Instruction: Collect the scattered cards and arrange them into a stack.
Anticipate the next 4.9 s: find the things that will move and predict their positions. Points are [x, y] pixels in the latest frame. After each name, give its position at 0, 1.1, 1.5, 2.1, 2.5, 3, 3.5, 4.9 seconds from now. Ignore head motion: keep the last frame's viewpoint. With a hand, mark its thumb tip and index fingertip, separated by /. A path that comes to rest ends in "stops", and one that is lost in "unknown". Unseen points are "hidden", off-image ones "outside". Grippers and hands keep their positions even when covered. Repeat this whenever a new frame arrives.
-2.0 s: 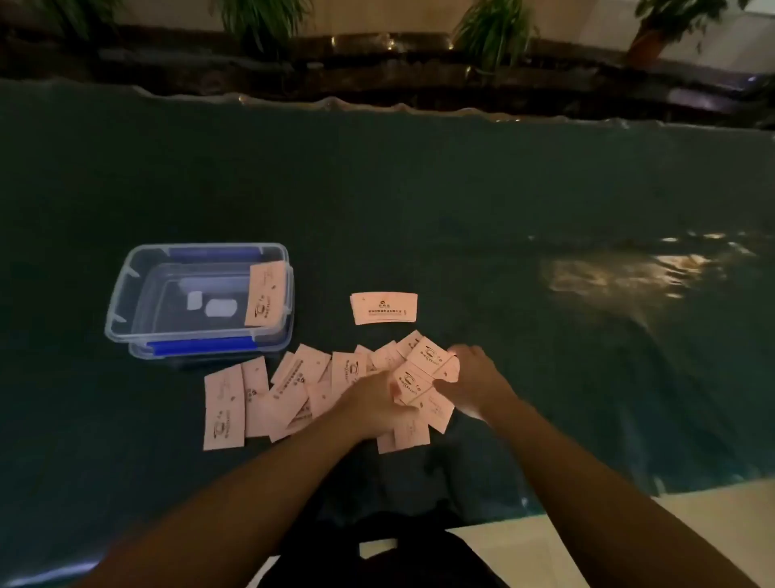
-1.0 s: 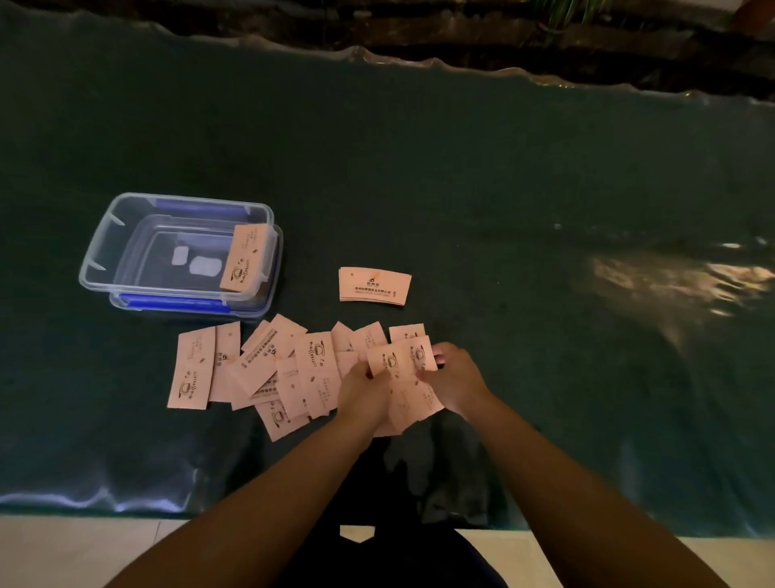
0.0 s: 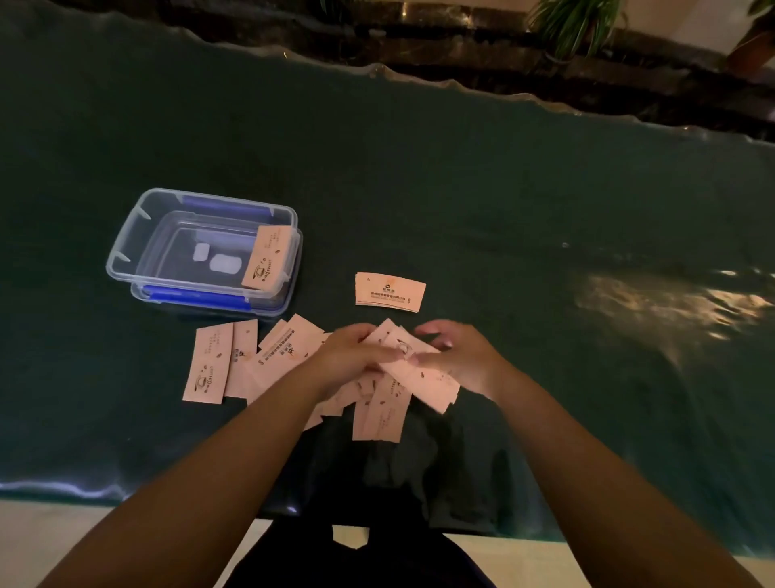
bunch of pink cards: [414, 366] [410, 404] [413, 404] [423, 374] [422, 373] [391, 372] [395, 370] [326, 382]
left hand: [400, 355]/[394, 340] [386, 395]/[366, 384] [408, 405]/[397, 388] [414, 384]/[403, 366] [425, 392]/[406, 382] [371, 391]/[355, 375] [335, 383]/[307, 345] [343, 411]/[318, 378]
right hand: [410, 361]/[412, 335] [423, 417]/[419, 409] [417, 420]/[420, 411] [441, 373]/[449, 342] [424, 368]/[423, 363] [377, 358]/[404, 343] [384, 367]/[415, 350] [327, 390]/[339, 361]

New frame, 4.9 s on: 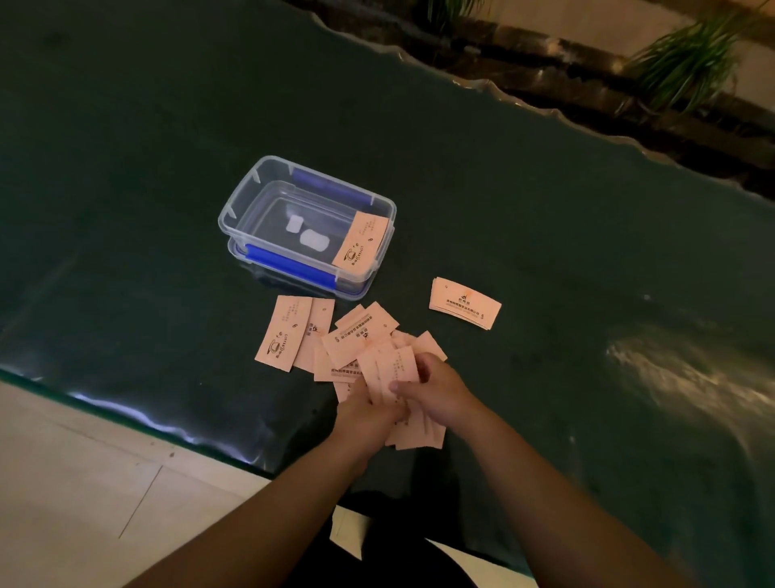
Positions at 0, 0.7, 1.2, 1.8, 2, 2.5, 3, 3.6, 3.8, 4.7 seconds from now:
bunch of pink cards: [391, 376] [463, 385] [473, 368] [467, 388] [474, 381] [490, 391] [465, 398] [460, 395] [462, 396] [493, 419]
left hand: [407, 408]/[384, 370] [420, 387]/[381, 351] [438, 387]/[410, 345] [418, 368]/[398, 331] [416, 375]/[394, 333] [412, 362]/[404, 352] [437, 395]/[445, 387] [418, 380]/[401, 360] [434, 379]/[437, 385] [441, 422]/[446, 385]
right hand: [392, 384]/[404, 358] [459, 376]/[455, 365] [470, 356]/[465, 350] [457, 382]/[464, 362] [470, 374]/[474, 359] [491, 383]/[488, 369] [467, 388]/[461, 372] [463, 384]/[457, 369] [466, 387]/[460, 372] [489, 412]/[479, 396]

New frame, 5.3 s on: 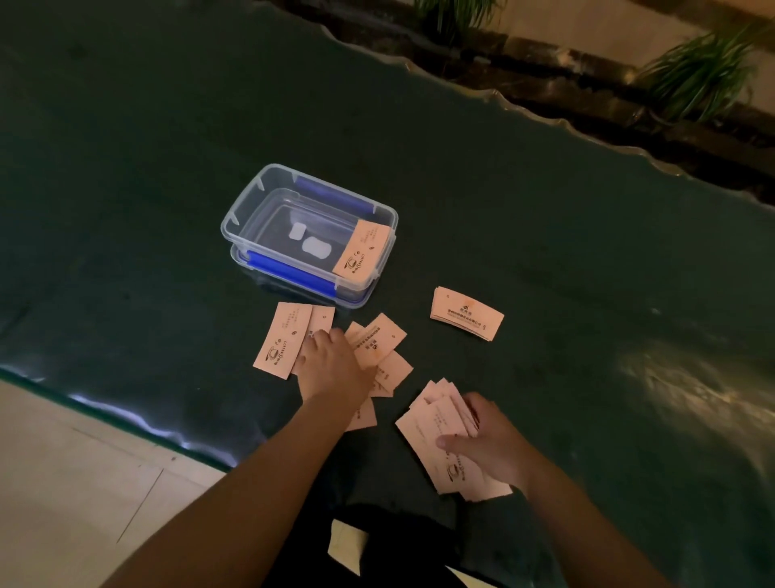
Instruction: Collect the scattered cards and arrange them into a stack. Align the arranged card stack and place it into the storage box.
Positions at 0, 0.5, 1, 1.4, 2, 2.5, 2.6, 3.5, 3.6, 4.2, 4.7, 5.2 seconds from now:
bunch of pink cards: [446, 439] [399, 355] [388, 357] [399, 368] [415, 384] [368, 384] [365, 388] [352, 362] [348, 359] [335, 355] [344, 344] [442, 301]
pink card with cup drawing: [283, 339] [283, 339] [283, 339] [283, 339] [283, 339] [283, 339] [283, 339] [316, 334] [319, 332] hidden hidden hidden
pink card with printed text: [374, 342] [354, 350] hidden hidden hidden hidden hidden hidden hidden hidden hidden hidden
left hand: [376, 369]/[338, 337] [358, 378]/[348, 385] [385, 385]/[362, 367] [398, 397]/[380, 362] [336, 401]/[312, 396] [322, 385]/[320, 367] [326, 389]/[323, 365] [316, 365]/[291, 336] [309, 352]/[298, 341] [323, 319]/[313, 341] [353, 322]/[361, 319] [440, 288]/[443, 281]
right hand: [436, 439]/[450, 411] [396, 352]/[405, 329] [378, 357]/[394, 320] [384, 372]/[401, 341] [404, 384]/[407, 353] [351, 384]/[364, 356] [349, 386]/[365, 358] [347, 355]/[356, 342] [339, 351]/[352, 340] [326, 331]/[337, 336] [350, 333]/[351, 316] [492, 316]/[466, 315]

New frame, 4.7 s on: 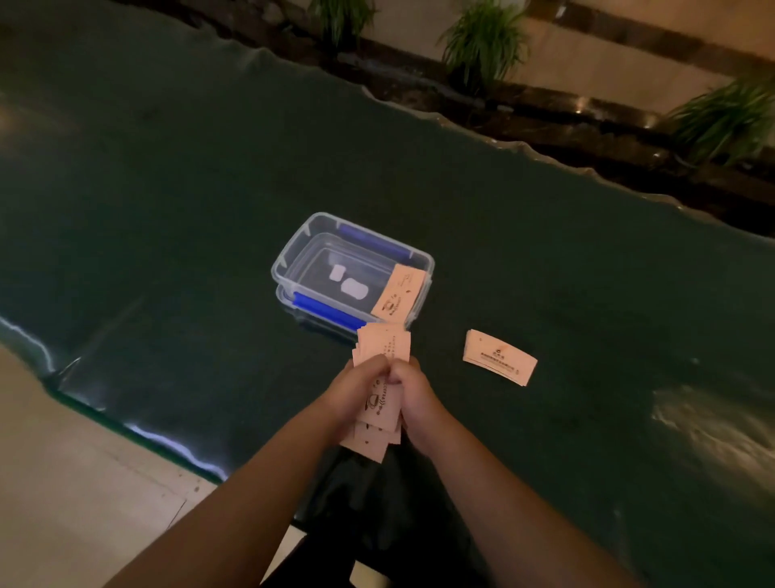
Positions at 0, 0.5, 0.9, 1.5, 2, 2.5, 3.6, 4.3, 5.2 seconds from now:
bunch of pink cards: [380, 386] [476, 346] [510, 348] [508, 349] [502, 355] [502, 370] [486, 374] [465, 377] [466, 371]
left hand: [390, 365]/[396, 361] [475, 334]/[477, 327] [516, 355]/[506, 347] [500, 335]/[470, 339] [501, 345]/[468, 341] [498, 360]/[485, 350] [476, 419]/[484, 351] [467, 422]/[463, 327] [472, 409]/[470, 343]
right hand: [386, 375]/[386, 357] [527, 364]/[500, 360] [530, 355]/[549, 351] [523, 341]/[541, 343] [525, 355]/[525, 359] [522, 377]/[521, 373] [453, 409]/[485, 359] [451, 413]/[481, 353] [454, 405]/[479, 349]

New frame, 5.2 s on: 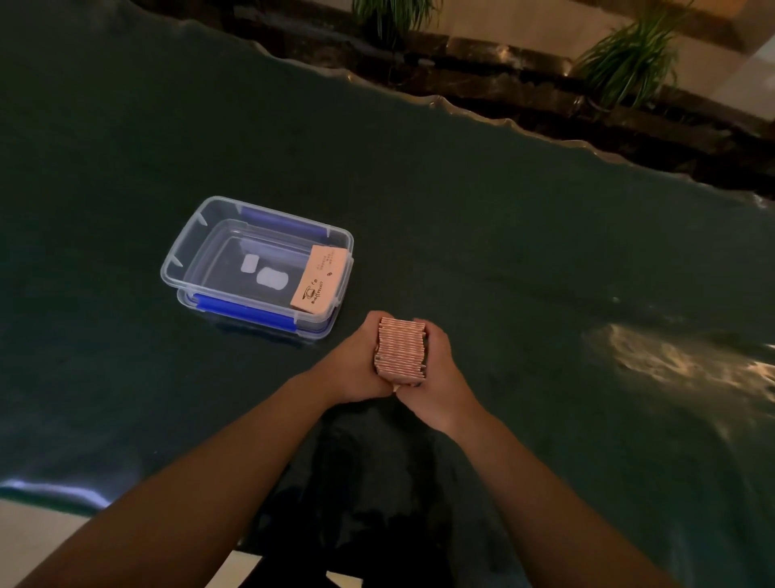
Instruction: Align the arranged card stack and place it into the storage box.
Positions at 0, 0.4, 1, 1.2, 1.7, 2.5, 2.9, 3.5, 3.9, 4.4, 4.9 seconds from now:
bunch of pink cards: [401, 350] [402, 356] [418, 360] [429, 377] [419, 378] [419, 371] [418, 371] [408, 355] [355, 330] [250, 247] [252, 251]
left hand: [410, 389]/[402, 320] [400, 392]/[403, 329] [406, 382]/[405, 331] [401, 405]/[405, 344] [396, 409]/[393, 337] [399, 402]/[392, 333] [397, 401]/[397, 340] [406, 377]/[387, 331] [346, 320]/[343, 300] [239, 241]/[247, 232] [248, 236]/[257, 236]
right hand: [393, 387]/[413, 324] [396, 403]/[406, 343] [412, 399]/[447, 344] [420, 413]/[457, 346] [423, 414]/[470, 347] [429, 407]/[457, 349] [427, 408]/[452, 357] [413, 426]/[425, 355] [365, 341]/[375, 310] [248, 249]/[269, 242] [253, 241]/[271, 249]

